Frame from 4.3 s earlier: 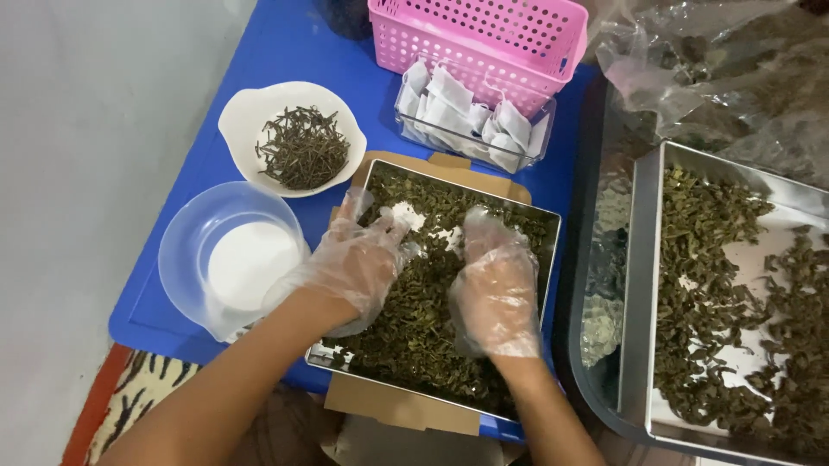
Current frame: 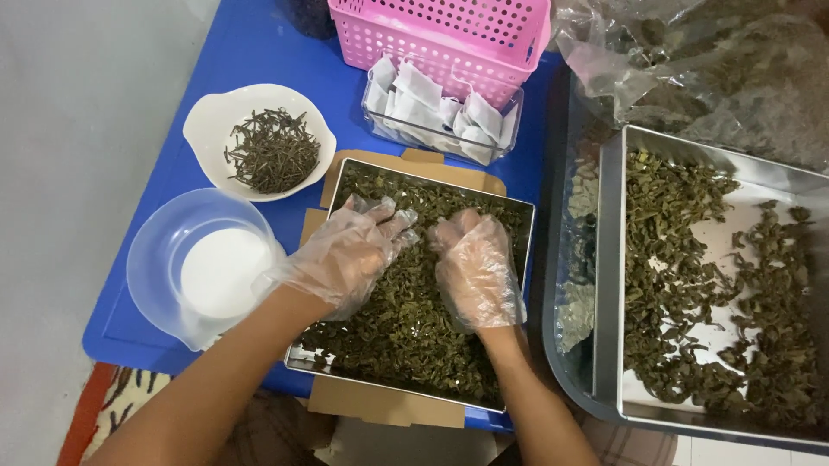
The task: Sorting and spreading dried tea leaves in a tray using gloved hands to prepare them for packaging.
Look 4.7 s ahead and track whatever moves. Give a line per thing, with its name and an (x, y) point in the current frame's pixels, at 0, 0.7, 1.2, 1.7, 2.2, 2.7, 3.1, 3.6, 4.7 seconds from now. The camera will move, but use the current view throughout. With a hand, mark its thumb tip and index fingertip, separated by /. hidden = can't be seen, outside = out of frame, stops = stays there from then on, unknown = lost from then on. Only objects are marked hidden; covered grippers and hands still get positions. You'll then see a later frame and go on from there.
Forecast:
left hand: (356, 200)/(379, 200) (347, 190)/(361, 183) (347, 191)/(355, 174) (349, 192)/(356, 164) (346, 200)/(338, 166) (345, 195)/(354, 171) (313, 197)/(332, 185) (368, 269)/(389, 228) (331, 193)/(368, 188)
right hand: (476, 231)/(468, 240) (453, 229)/(449, 235) (419, 274)/(447, 238) (413, 286)/(447, 248) (456, 259)/(459, 232) (486, 256)/(470, 245) (458, 255)/(446, 223) (459, 227)/(454, 237) (415, 276)/(426, 261)

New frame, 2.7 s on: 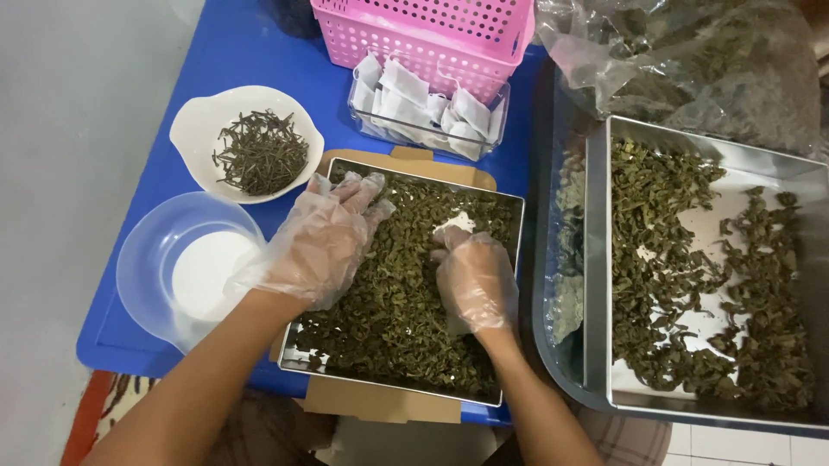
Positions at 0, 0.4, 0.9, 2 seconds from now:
left hand: (331, 192)/(339, 168) (299, 195)/(319, 182) (358, 266)/(378, 224) (315, 190)/(354, 184)
right hand: (475, 248)/(458, 238) (446, 248)/(433, 216) (446, 220)/(442, 231) (403, 270)/(412, 255)

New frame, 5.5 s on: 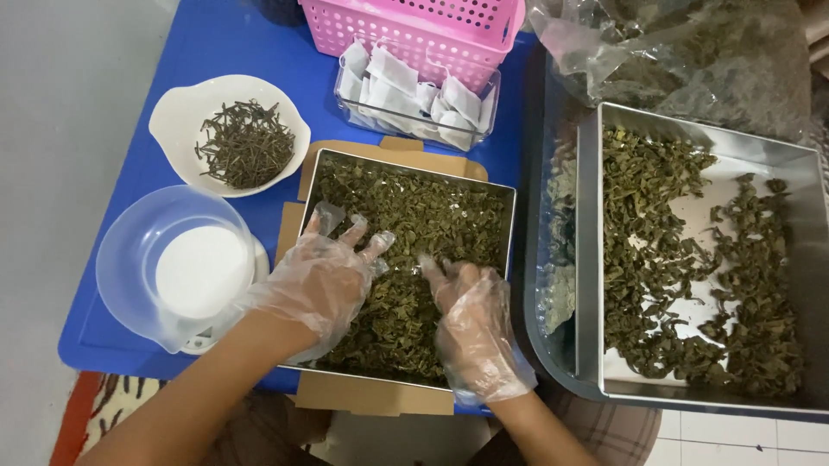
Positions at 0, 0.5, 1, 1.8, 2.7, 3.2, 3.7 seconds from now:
left hand: (351, 293)/(387, 263) (355, 297)/(388, 262) (352, 294)/(383, 259) (415, 265)/(411, 261) (249, 160)/(243, 144) (339, 178)/(338, 140) (382, 253)/(396, 260)
right hand: (459, 279)/(431, 257) (430, 259)/(431, 262) (446, 263)/(449, 272) (415, 274)/(417, 276) (417, 275)/(413, 265) (477, 292)/(474, 271) (473, 264)/(445, 266)

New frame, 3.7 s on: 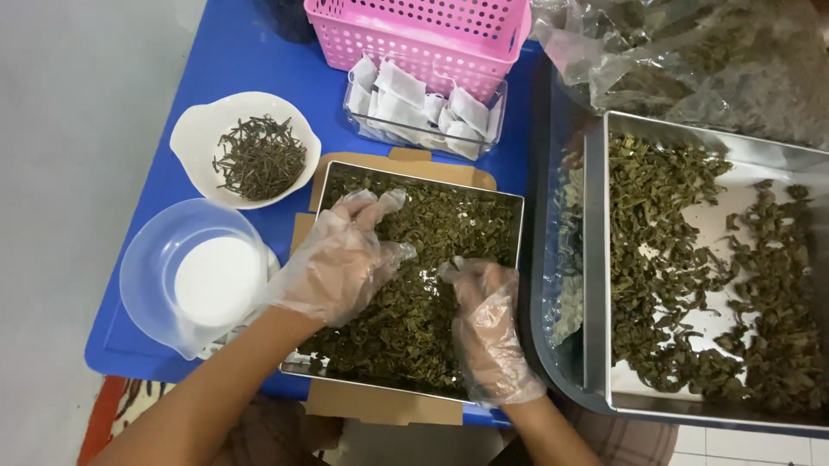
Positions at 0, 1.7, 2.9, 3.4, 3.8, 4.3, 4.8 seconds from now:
small tea stem: hidden hidden (425, 270) (229, 146) hidden hidden hidden
left hand: (390, 262)/(403, 269) (365, 243)/(384, 217) (399, 258)/(394, 247) (224, 154)/(232, 136) (299, 185)/(307, 144) (302, 161)/(323, 150) (310, 170)/(336, 163)
right hand: (479, 273)/(452, 275) (460, 287)/(458, 286) (431, 274)/(423, 273) (451, 283)/(434, 268) (492, 279)/(480, 249) (470, 258)/(451, 267) (467, 266)/(466, 270)

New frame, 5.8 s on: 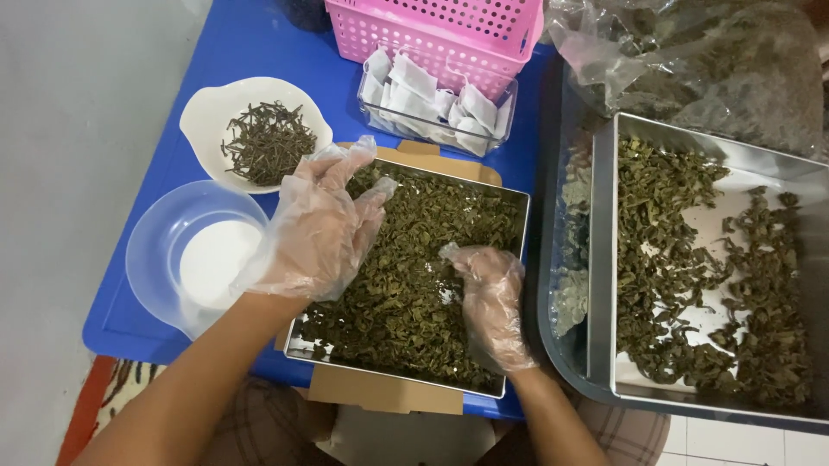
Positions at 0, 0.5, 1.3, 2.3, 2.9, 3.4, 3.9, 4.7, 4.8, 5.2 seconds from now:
left hand: (359, 184)/(363, 150) (412, 233)/(415, 214) (347, 178)/(331, 195) (320, 183)/(330, 189) (322, 168)/(337, 155) (346, 188)/(347, 159) (362, 206)/(362, 172) (414, 267)/(412, 266) (418, 269)/(410, 271) (414, 255)/(402, 271)
right hand: (451, 263)/(447, 268) (435, 270)/(437, 272) (453, 255)/(442, 261) (483, 249)/(460, 247) (484, 262)/(495, 263) (483, 278)/(495, 283) (468, 281)/(447, 278) (424, 279)/(430, 267) stops

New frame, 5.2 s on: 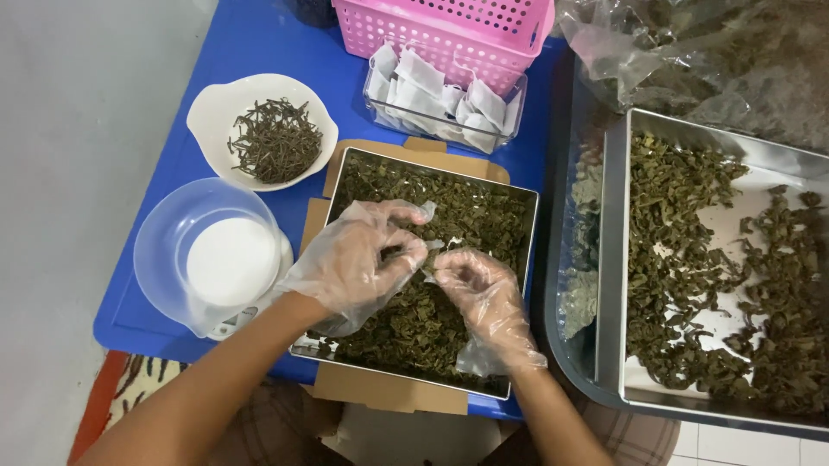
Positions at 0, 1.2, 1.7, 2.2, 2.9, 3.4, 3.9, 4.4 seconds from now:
dried green tea leaves: (416, 282) (432, 266) (426, 268) (430, 266) (435, 267) (421, 274) (417, 271) (403, 270)
left hand: (420, 251)/(408, 268) (425, 306)/(430, 289) (359, 212)/(389, 200) (423, 271)/(437, 242) (399, 239)/(408, 205) (400, 254)/(409, 210) (348, 197)/(390, 207) (345, 191)/(371, 185)
right hand: (429, 275)/(433, 268) (496, 289)/(482, 282) (472, 320)/(474, 297) (487, 337)/(470, 290) (492, 325)/(464, 284) (449, 295)/(447, 266) (445, 251)/(431, 264) (438, 253)/(413, 277)

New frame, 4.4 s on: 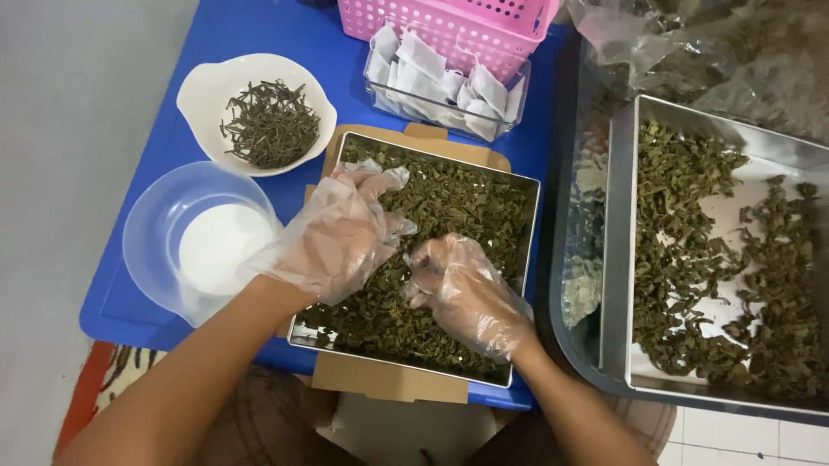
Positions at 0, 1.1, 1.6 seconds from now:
left hand: (347, 176)/(372, 171) (401, 202)/(408, 204) (365, 191)/(367, 188)
right hand: (441, 241)/(415, 266) (448, 246)/(447, 200) (427, 229)/(433, 185)

